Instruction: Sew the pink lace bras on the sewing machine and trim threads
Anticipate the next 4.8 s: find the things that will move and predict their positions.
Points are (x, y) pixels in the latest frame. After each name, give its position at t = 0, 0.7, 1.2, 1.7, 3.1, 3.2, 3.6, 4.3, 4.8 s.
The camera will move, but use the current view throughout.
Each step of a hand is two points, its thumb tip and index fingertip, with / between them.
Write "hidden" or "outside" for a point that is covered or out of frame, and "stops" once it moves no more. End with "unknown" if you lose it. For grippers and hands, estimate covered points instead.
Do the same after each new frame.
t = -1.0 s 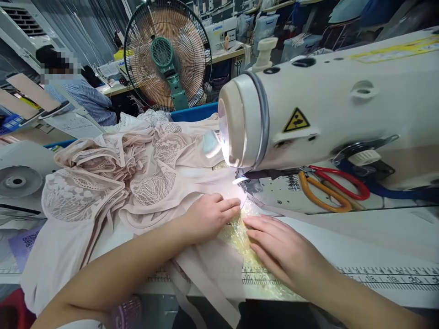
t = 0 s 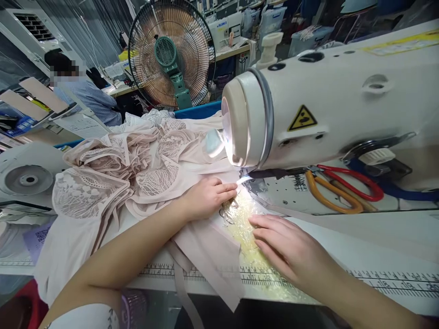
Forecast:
pink lace bra: (175, 190) (190, 197) (187, 214) (185, 233) (191, 227) (191, 227) (191, 226) (190, 221) (176, 200)
left hand: (226, 198)/(237, 193) (181, 198)/(186, 179) unknown
right hand: (262, 236)/(252, 237) (243, 275)/(233, 282) unknown

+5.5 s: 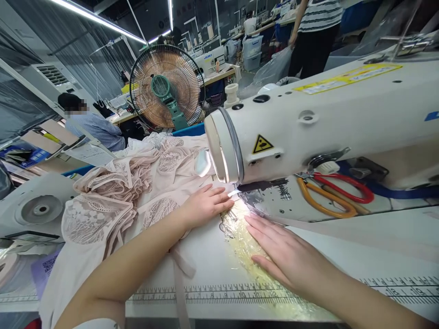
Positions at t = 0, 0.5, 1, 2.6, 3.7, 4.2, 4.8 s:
pink lace bra: (173, 201) (173, 209) (176, 178) stops
pink lace bra: (84, 232) (84, 232) (84, 232) (34, 252) (179, 248) (180, 244) (182, 232)
left hand: (223, 206)/(234, 203) (181, 253)/(179, 231) (175, 209)/(175, 193) outside (131, 232)/(125, 240) (243, 265)/(240, 250) (222, 212)/(222, 213)

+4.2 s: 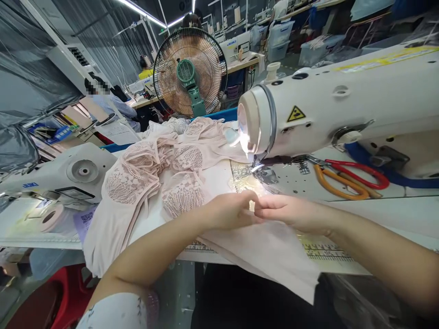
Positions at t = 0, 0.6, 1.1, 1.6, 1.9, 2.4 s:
pink lace bra: (202, 206) (201, 201) (200, 199) (200, 197) stops
left hand: (259, 222)/(257, 212) (238, 188)/(238, 189) (266, 205)/(256, 198) (266, 198)/(255, 191) (258, 194)/(253, 188) (250, 208)/(264, 198)
right hand: (251, 210)/(264, 218) (281, 225)/(289, 230) (282, 248)/(270, 228) (275, 240)/(266, 220) (270, 231)/(261, 213) (267, 225)/(258, 211)

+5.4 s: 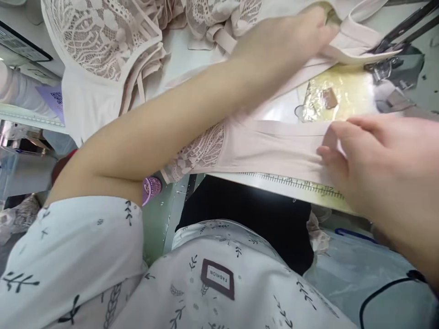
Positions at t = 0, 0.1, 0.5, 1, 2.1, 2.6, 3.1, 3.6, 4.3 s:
pink lace bra: (240, 133) (243, 128) (238, 123) (223, 102) (225, 84) (229, 86) (223, 70) (211, 53) (212, 45)

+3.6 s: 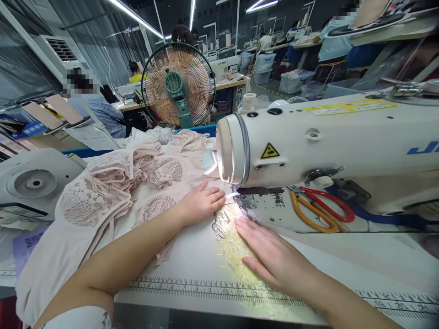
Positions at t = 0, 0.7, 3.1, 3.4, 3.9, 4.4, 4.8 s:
pink lace bra: (165, 203) (165, 199) (172, 181) stops
pink lace bra: (82, 212) (82, 212) (197, 326) (185, 246) (172, 242) (171, 221) (171, 220)
left hand: (217, 205)/(224, 200) (170, 230)/(168, 213) (149, 312)/(155, 265) (150, 248)/(153, 246) (229, 260)/(239, 244) (237, 236)/(230, 211) (241, 224)/(231, 208)
right hand: (246, 255)/(234, 226) (244, 254)/(233, 226) outside/(276, 319) (243, 232)/(241, 236) (232, 238)/(227, 235) (254, 276)/(242, 253) (251, 271)/(239, 249)

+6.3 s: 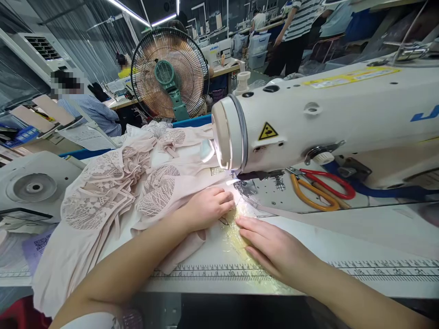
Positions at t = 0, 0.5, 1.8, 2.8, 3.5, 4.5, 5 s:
pink lace bra: (175, 199) (173, 199) (184, 237) (188, 237) stops
left hand: (229, 207)/(233, 205) (223, 197)/(227, 192) (157, 230)/(157, 227) (229, 206)/(228, 203) (231, 210)/(232, 196) stops
right hand: (251, 243)/(236, 235) (250, 242)/(238, 235) (292, 211)/(285, 209) (219, 252)/(224, 247) (246, 264)/(232, 237) (248, 270)/(234, 243) (250, 255)/(241, 226)

